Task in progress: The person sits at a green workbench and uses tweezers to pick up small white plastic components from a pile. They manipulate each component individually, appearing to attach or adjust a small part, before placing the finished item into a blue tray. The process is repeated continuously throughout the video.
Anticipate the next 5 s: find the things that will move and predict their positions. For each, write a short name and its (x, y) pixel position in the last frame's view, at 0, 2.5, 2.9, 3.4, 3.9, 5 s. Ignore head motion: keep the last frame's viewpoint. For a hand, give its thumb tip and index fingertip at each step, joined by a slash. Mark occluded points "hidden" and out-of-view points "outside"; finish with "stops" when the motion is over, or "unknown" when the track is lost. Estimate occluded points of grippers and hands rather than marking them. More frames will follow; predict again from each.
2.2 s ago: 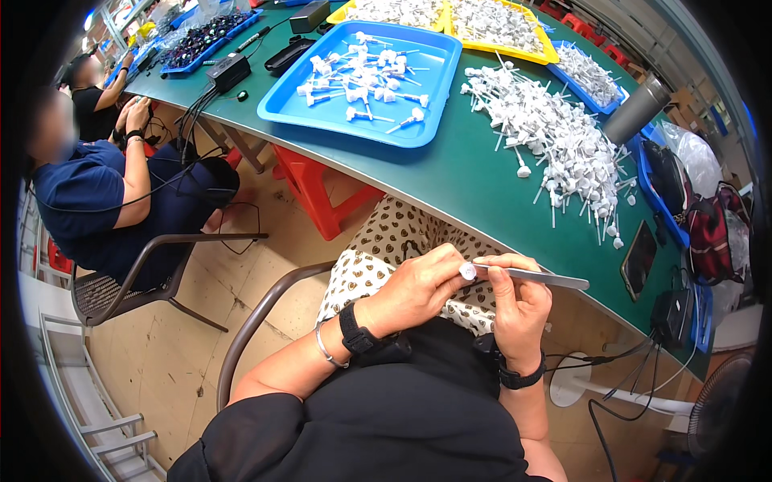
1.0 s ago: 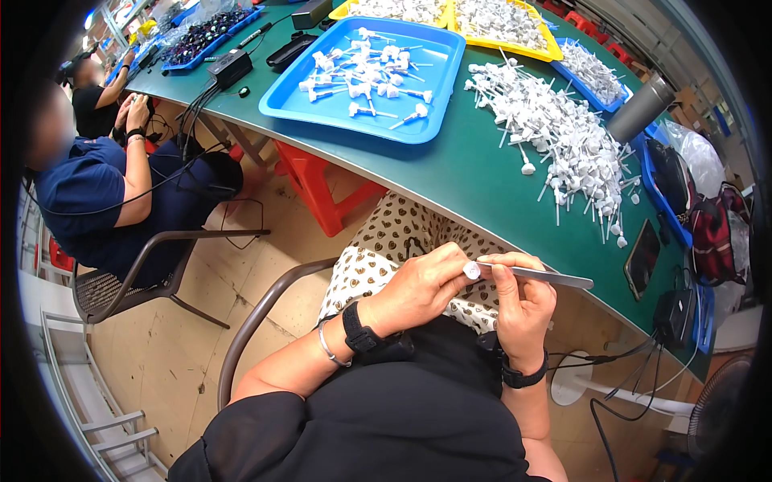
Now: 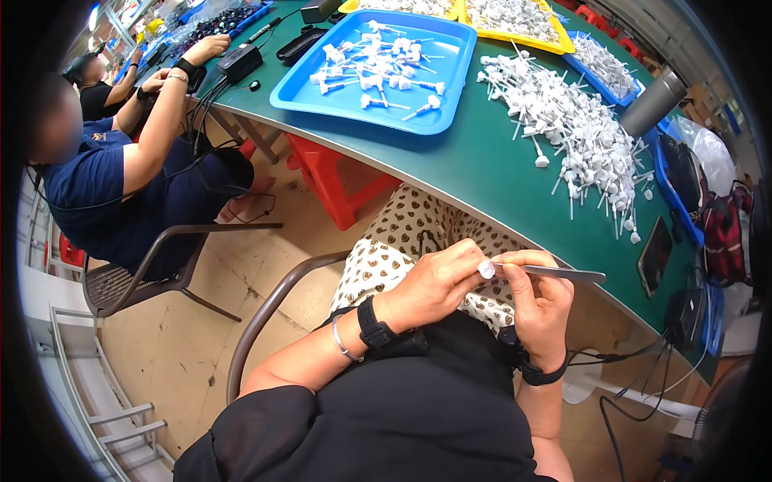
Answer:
white plastic stemmed component: (486, 269) (480, 245) (483, 256) (478, 258) (479, 261) (478, 268)
left hand: (483, 277)/(489, 271) (477, 258)/(492, 247) (479, 265)/(495, 250) (473, 266)/(485, 251) (473, 267)/(482, 255) (471, 275)/(485, 264)
right hand: (504, 265)/(504, 261) (709, 377)/(720, 362) (524, 263)/(524, 246) (499, 268)/(499, 255) (495, 267)/(497, 257) (495, 269)/(494, 263)

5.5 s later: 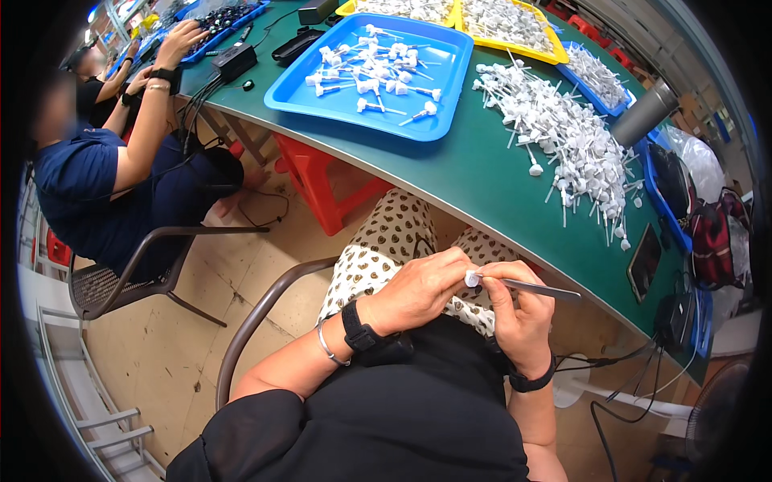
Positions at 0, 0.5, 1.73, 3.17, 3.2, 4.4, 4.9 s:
metal tweezers: (530, 287) (544, 273) (608, 270) (543, 288) (543, 288) (540, 285) (550, 272)
white plastic stemmed component: (534, 169) (534, 169) (538, 169) (482, 263) stops
left hand: (469, 284)/(479, 277) (464, 271)/(483, 262) (505, 159)/(530, 158) (478, 268)/(476, 261) stops
right hand: (487, 276)/(486, 273) (513, 267)/(507, 254) (590, 257)/(584, 246) (501, 273)/(504, 263) (501, 273)/(504, 263) (498, 270)/(499, 264) (506, 267)/(504, 258)

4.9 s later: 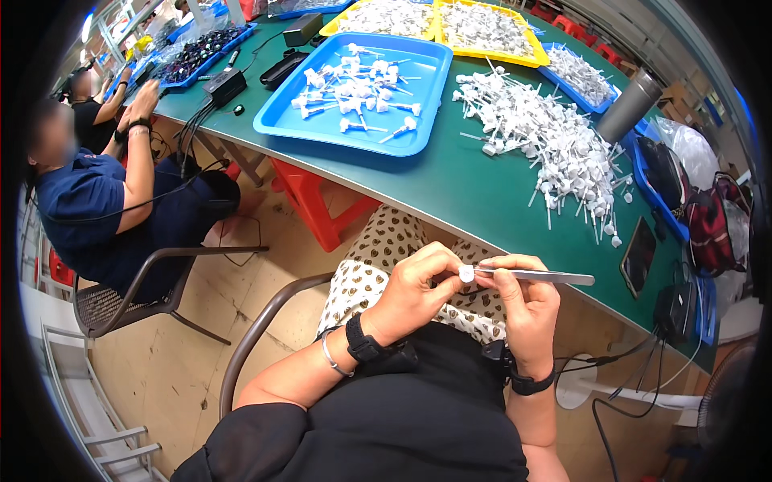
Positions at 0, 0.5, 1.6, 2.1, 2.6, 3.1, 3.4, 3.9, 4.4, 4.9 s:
metal tweezers: (536, 275) (527, 283) (527, 279) (528, 281) (534, 278) (525, 282) (526, 279) (527, 281) (508, 297) (588, 270)
white plastic stemmed component: (466, 274) (464, 276) (464, 277) (464, 275) (465, 275) (464, 275) (465, 276) (465, 277) (461, 280) (382, 105)
left hand: (464, 280)/(464, 273) (462, 281)/(464, 275) (461, 281)/(461, 275) (462, 281)/(460, 274) (463, 282)/(463, 275) (460, 281)/(462, 273) (460, 281)/(462, 274) (463, 282)/(462, 276) (460, 286)/(458, 279) (383, 121)/(383, 109)
right hand: (491, 273)/(488, 264) (486, 277)/(483, 271) (487, 273)/(481, 270) (488, 275)/(481, 271) (489, 275)/(488, 267) (481, 277)/(480, 268) (482, 274)/(480, 267) (482, 275)/(481, 270) (472, 280)/(472, 274) (565, 259)/(560, 246)

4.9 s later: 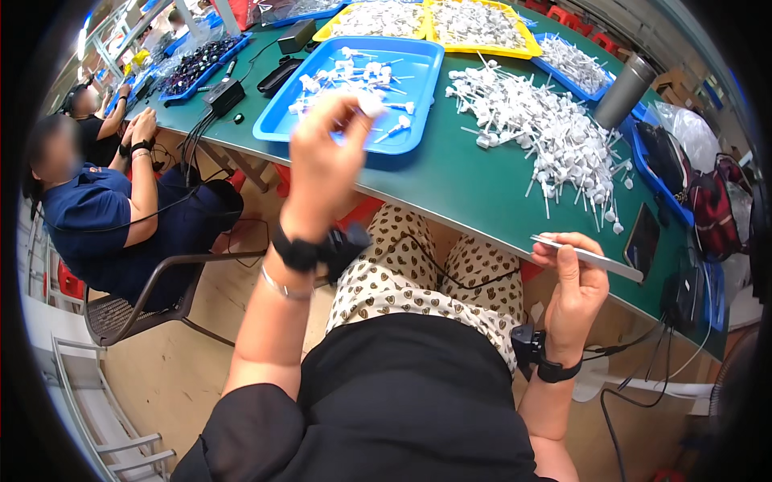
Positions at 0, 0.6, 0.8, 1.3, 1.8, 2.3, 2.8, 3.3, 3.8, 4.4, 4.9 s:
metal tweezers: (587, 257) (598, 256) (594, 257) (539, 270) (530, 277) (530, 270) stops
white plastic stemmed component: hidden hidden hidden (465, 253) (465, 263) (465, 266) stops
left hand: (374, 122)/(373, 109) (474, 137)/(473, 139) (475, 122)/(474, 117) (465, 263)/(470, 257) (463, 269)/(465, 260) (460, 267)/(464, 257) unknown
right hand: (563, 247)/(557, 235) (576, 247)/(571, 235) (570, 249)/(565, 236) (504, 264)/(505, 248) (489, 269)/(486, 258) (491, 264)/(487, 258) (492, 262)/(488, 256) (483, 267)/(479, 264) (487, 264)/(482, 257) stops

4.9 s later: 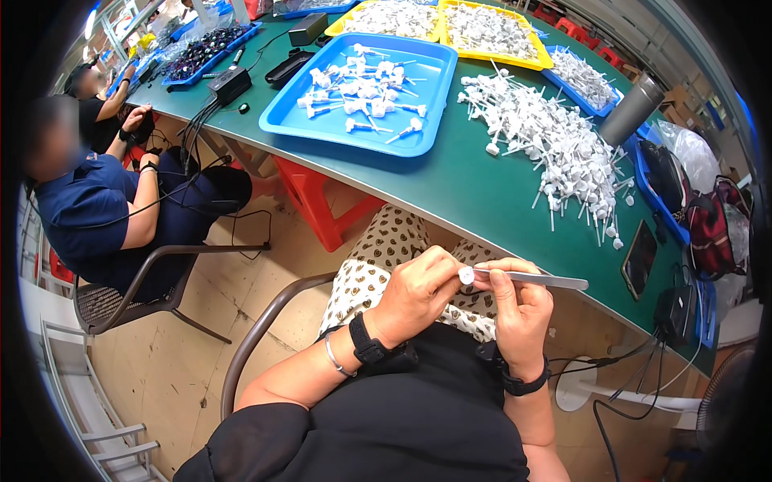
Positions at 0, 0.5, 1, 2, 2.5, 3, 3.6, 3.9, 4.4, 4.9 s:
metal tweezers: (531, 278) (531, 281) (531, 285) (531, 282) (530, 285) (519, 293) (571, 279) (595, 271) (607, 272) (602, 263)
white plastic stemmed component: (466, 275) (468, 276) (469, 275) (466, 276) (467, 280) (466, 285) (453, 205) hidden hidden hidden
left hand: (462, 276)/(465, 270) (464, 280)/(466, 273) (467, 277)/(466, 272) (463, 277)/(468, 271) (465, 281)/(470, 273) (463, 288)/(468, 278) (452, 208)/(450, 205) (385, 92)/(376, 67) (496, 160)/(497, 154) (504, 134)/(504, 127)
right hand: (494, 271)/(487, 267) (491, 275)/(487, 269) (486, 277)/(486, 267) (491, 275)/(484, 270) (484, 278)/(482, 273) (477, 284)/(478, 281) (541, 270)/(541, 254) (575, 262)/(571, 244) (587, 259)/(583, 241) (581, 251)/(576, 234)

